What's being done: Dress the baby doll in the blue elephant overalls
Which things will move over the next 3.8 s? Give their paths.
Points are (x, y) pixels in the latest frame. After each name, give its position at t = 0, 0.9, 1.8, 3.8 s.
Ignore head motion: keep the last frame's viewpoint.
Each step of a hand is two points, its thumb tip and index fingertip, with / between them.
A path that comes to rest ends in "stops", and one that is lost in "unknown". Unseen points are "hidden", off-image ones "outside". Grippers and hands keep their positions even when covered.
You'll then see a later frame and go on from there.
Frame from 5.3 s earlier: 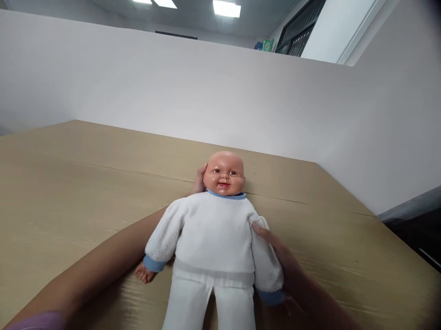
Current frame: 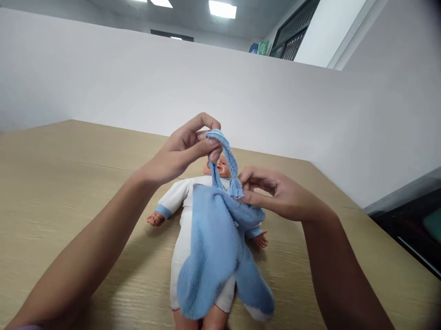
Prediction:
blue elephant overalls: (220, 234) (217, 204) (232, 224) (237, 228)
left hand: (223, 143)/(217, 142) (190, 113)/(182, 132) (263, 197)/(256, 197) (215, 207)/(210, 203)
right hand: (242, 200)/(239, 193) (242, 198)/(240, 183) (270, 171)/(257, 143) (245, 215)/(230, 199)

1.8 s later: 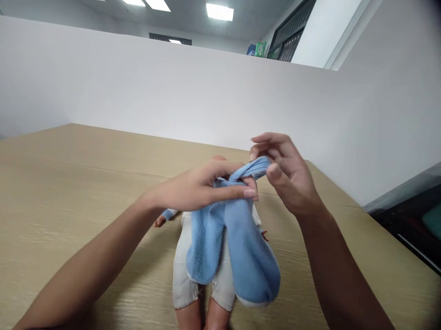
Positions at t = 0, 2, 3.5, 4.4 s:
blue elephant overalls: (231, 223) (236, 227) (251, 211) (218, 321)
left hand: (260, 196)/(254, 196) (214, 206)/(210, 203) (228, 176)/(217, 202) (194, 307)/(192, 291)
right hand: (266, 171)/(254, 145) (244, 214)/(229, 199) unknown

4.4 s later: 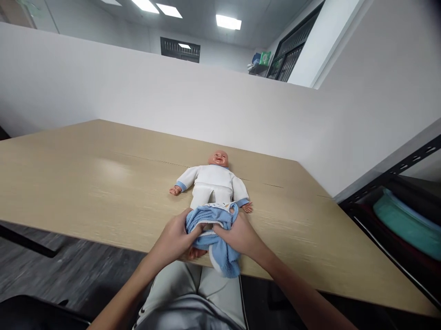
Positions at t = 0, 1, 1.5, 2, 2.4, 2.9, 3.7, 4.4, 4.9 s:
blue elephant overalls: (217, 231) (210, 215) (207, 221) (210, 203) (213, 206) (217, 208) (222, 204) stops
left hand: (204, 222)/(202, 220) (198, 208)/(196, 210) (194, 216)/(194, 216) (193, 195)/(195, 194) (195, 199)/(194, 184) (216, 202)/(224, 194) (221, 195)/(224, 193) (224, 199)/(224, 199) (224, 196)/(223, 200)
right hand: (214, 224)/(211, 220) (206, 211)/(202, 208) unknown

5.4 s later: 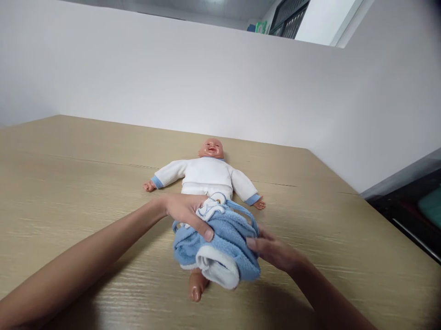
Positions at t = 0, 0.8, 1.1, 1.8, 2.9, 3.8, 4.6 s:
blue elephant overalls: (218, 240) (214, 230) (216, 233) (224, 263) (223, 247) (212, 233) (204, 222)
left hand: (211, 247)/(238, 233) (214, 242)/(232, 237) (218, 253)/(240, 234) (220, 271)/(223, 237) (215, 257)/(219, 233) (187, 226)/(197, 214) (184, 194)/(185, 190)
right hand: (246, 246)/(223, 232) (243, 233)/(235, 227) (238, 224)/(237, 229) (234, 286)/(248, 267) (237, 258)/(243, 231) (243, 211)/(238, 208) (231, 197)/(231, 200)

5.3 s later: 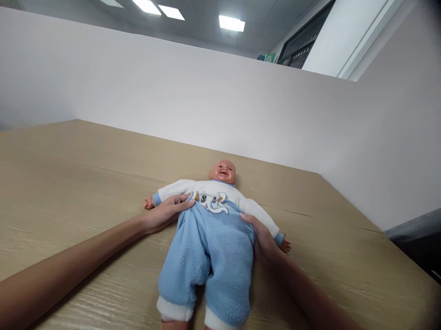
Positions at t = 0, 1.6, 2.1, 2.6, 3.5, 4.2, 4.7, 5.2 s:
baby doll in white top: (216, 218) (218, 221) (215, 225) (212, 223) stops
left hand: (196, 202)/(200, 207) (189, 217)/(195, 213) (190, 204)/(189, 207) (192, 208)/(192, 209) (189, 196)/(188, 201) (184, 198)/(184, 197) (180, 201)/(180, 199) (170, 191)/(168, 191)
right hand: (240, 213)/(233, 213) (250, 229)/(247, 245) (254, 227)/(248, 221) (239, 219)/(234, 221) (251, 212)/(248, 212) (186, 194)/(175, 194) (194, 180)/(185, 171) (192, 186)/(182, 182)

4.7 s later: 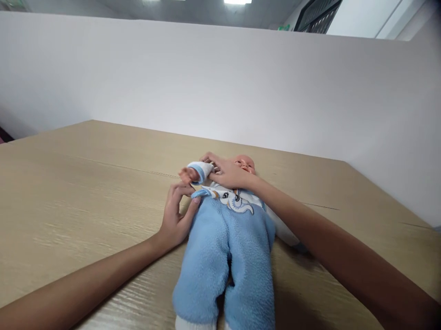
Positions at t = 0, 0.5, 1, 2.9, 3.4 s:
left hand: (197, 197)/(197, 195) (185, 188)/(184, 187) (197, 180)/(192, 182) (222, 179)/(220, 181) (214, 194)/(215, 184)
right hand: (209, 174)/(200, 166) (208, 181)/(197, 177) (213, 188)/(219, 193) (233, 182)/(228, 186) (265, 214)/(260, 196)

